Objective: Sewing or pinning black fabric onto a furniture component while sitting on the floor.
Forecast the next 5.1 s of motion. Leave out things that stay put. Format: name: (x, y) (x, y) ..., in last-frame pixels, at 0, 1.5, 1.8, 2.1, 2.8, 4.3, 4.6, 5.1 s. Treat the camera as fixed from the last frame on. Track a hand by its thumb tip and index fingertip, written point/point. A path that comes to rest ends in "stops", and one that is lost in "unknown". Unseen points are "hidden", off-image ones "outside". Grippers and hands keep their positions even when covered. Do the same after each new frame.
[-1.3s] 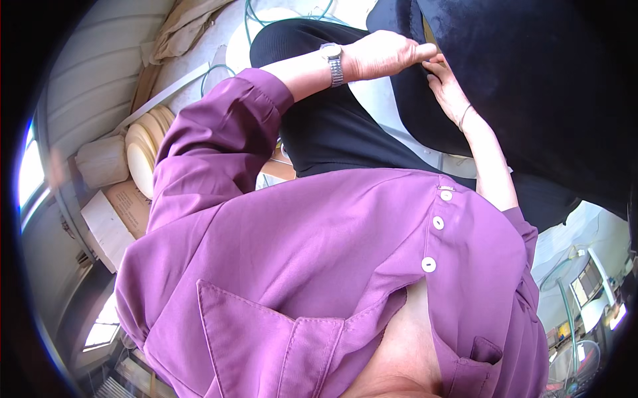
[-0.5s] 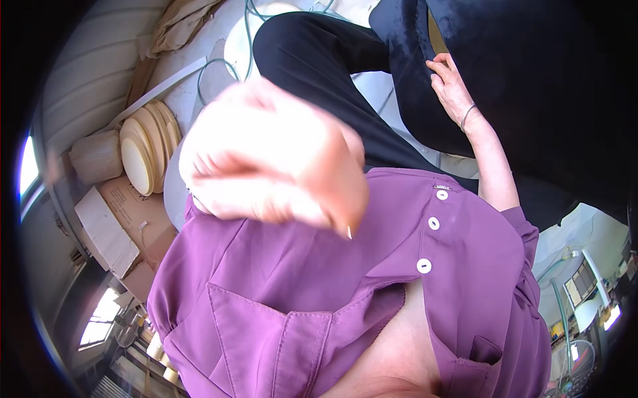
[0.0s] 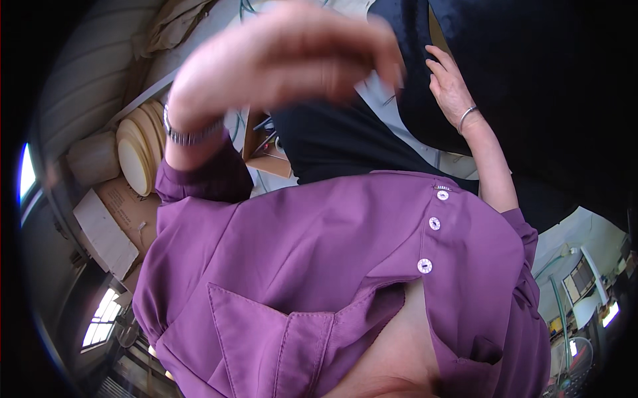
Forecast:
sewing needle: (389, 99) (419, 41) (421, 34) (419, 41) (420, 42) stops
left hand: (365, 83)/(383, 82) (416, 37)/(418, 37) (412, 30)/(413, 33) (411, 37)/(414, 38) (414, 36)/(416, 40) (413, 35)/(416, 42) (414, 37)/(416, 42) (414, 42)/(415, 45)

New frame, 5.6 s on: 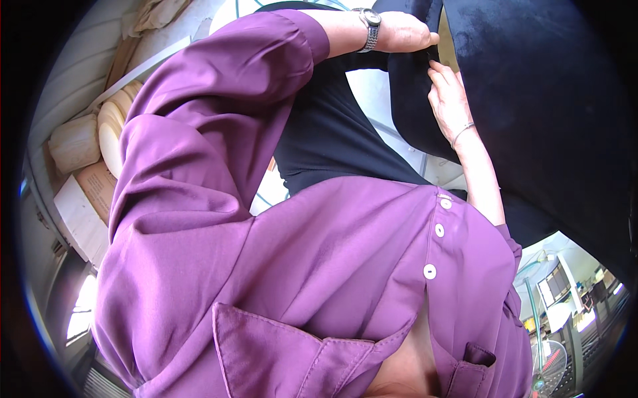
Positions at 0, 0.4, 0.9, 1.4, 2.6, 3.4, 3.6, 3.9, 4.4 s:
left hand: (418, 46)/(421, 41) (437, 39)/(445, 39) (431, 64)/(448, 65) (430, 54)/(441, 57) unknown

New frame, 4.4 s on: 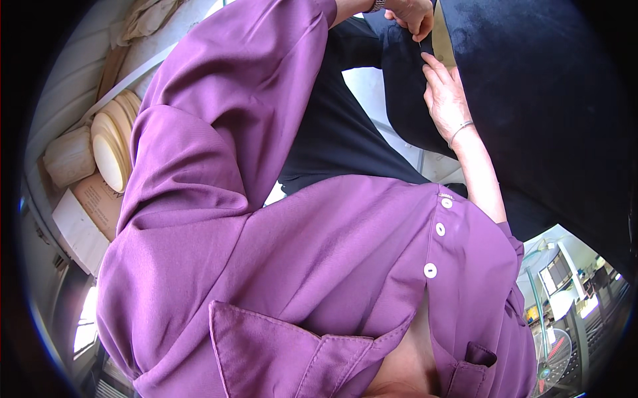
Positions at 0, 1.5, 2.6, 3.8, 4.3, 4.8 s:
left hand: (411, 35)/(412, 41) (422, 41)/(427, 37) (431, 61)/(442, 61) (403, 36)/(409, 41) outside (405, 35)/(408, 38)

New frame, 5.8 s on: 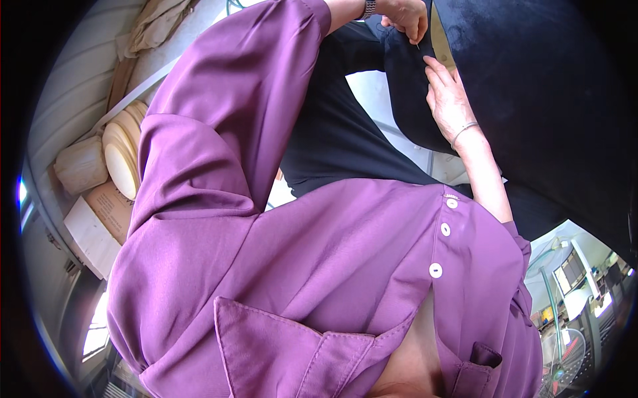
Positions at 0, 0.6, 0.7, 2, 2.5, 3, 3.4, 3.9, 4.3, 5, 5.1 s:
sewing needle: (418, 47) (421, 47) (418, 48) (428, 38) (417, 36) (417, 38) (416, 38) (418, 41) (417, 43) (427, 47) (404, 41)
left hand: (412, 41)/(413, 43) (410, 40)/(412, 45) (410, 41)/(411, 46) (408, 33)/(407, 36) (404, 29)/(405, 30) outside (408, 27)/(414, 33) (410, 29)/(415, 36) (410, 31)/(414, 39) (414, 34)/(418, 44) (397, 32)/(404, 41)

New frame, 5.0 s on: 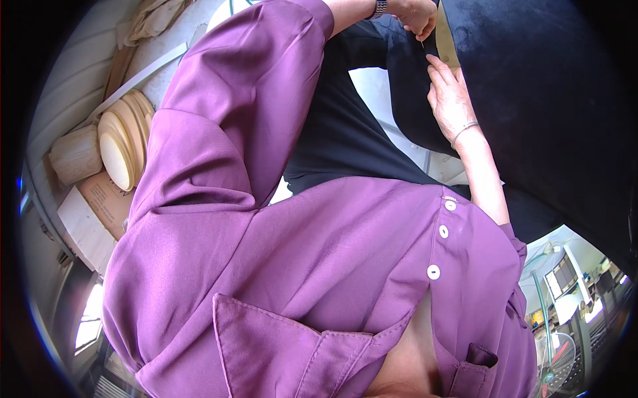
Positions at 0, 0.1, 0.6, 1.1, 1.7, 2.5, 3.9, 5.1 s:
sewing needle: (423, 45) (399, 38) (398, 37) (423, 51) hidden hidden (417, 46) (415, 44)
left hand: (409, 31)/(413, 41) (393, 29)/(399, 38) (394, 30)/(400, 39) (414, 40)/(416, 42) (426, 57)/(425, 52) unknown
right hand: (432, 84)/(425, 67) (418, 80)/(409, 64) (421, 81)/(413, 65) (432, 82)/(427, 66) (428, 76)/(423, 63) (423, 76)/(417, 64) (428, 84)/(421, 66) (429, 81)/(422, 63)

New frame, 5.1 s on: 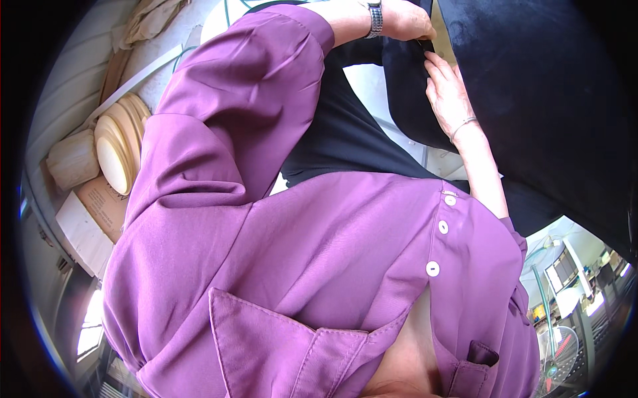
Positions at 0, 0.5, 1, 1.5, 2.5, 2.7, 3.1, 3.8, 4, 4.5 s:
sewing needle: (420, 43) (419, 41) (421, 43) (426, 52) hidden hidden hidden (431, 204) (427, 254) hidden
left hand: (421, 35)/(422, 38) (416, 34)/(415, 36) (420, 36)/(418, 38) (423, 40)/(421, 41) (428, 53)/(437, 53) (427, 59)/(434, 55) (435, 73)/(451, 73) (410, 199)/(414, 192) (406, 252)/(410, 249) outside
right hand: (433, 79)/(427, 61) (432, 81)/(426, 63) (433, 80)/(426, 63) (433, 84)/(427, 67) (425, 74)/(423, 65) (427, 74)/(424, 66) (432, 69)/(435, 55) (430, 77)/(417, 52) (431, 77)/(422, 61) (434, 77)/(441, 51)

